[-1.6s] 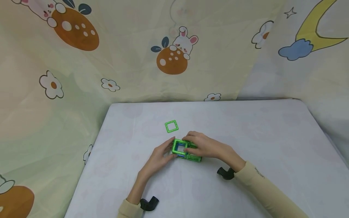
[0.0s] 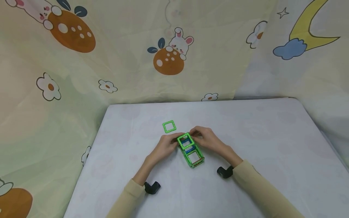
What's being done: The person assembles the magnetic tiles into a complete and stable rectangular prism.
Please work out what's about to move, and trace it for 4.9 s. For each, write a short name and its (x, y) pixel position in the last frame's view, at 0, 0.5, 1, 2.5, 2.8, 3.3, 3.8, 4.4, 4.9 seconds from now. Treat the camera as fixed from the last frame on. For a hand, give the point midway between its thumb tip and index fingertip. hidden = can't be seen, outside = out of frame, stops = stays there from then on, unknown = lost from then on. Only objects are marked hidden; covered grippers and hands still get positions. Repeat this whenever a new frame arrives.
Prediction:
green and blue magnetic tile box: (191, 150) (192, 150) (193, 149) (193, 141) (194, 141) (192, 141) stops
left hand: (183, 138) (185, 137) (186, 137) (191, 147) (188, 145) (183, 141) (182, 139) (183, 138) (177, 134)
right hand: (192, 137) (191, 137) (195, 136) (206, 135) (209, 140) (208, 146) (206, 141) (204, 138) (203, 138)

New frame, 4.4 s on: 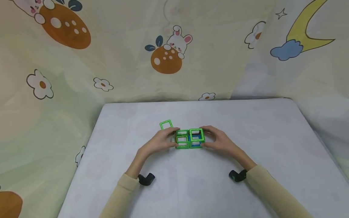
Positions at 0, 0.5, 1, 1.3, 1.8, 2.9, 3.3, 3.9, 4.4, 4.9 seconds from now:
green square magnetic tile: (166, 126) (166, 126) (167, 126) (167, 126) (167, 125) (176, 128) (181, 132) (183, 135) stops
left hand: (180, 138) (175, 134) (168, 125) (169, 126) (168, 128) (178, 131) (182, 135) (184, 138) stops

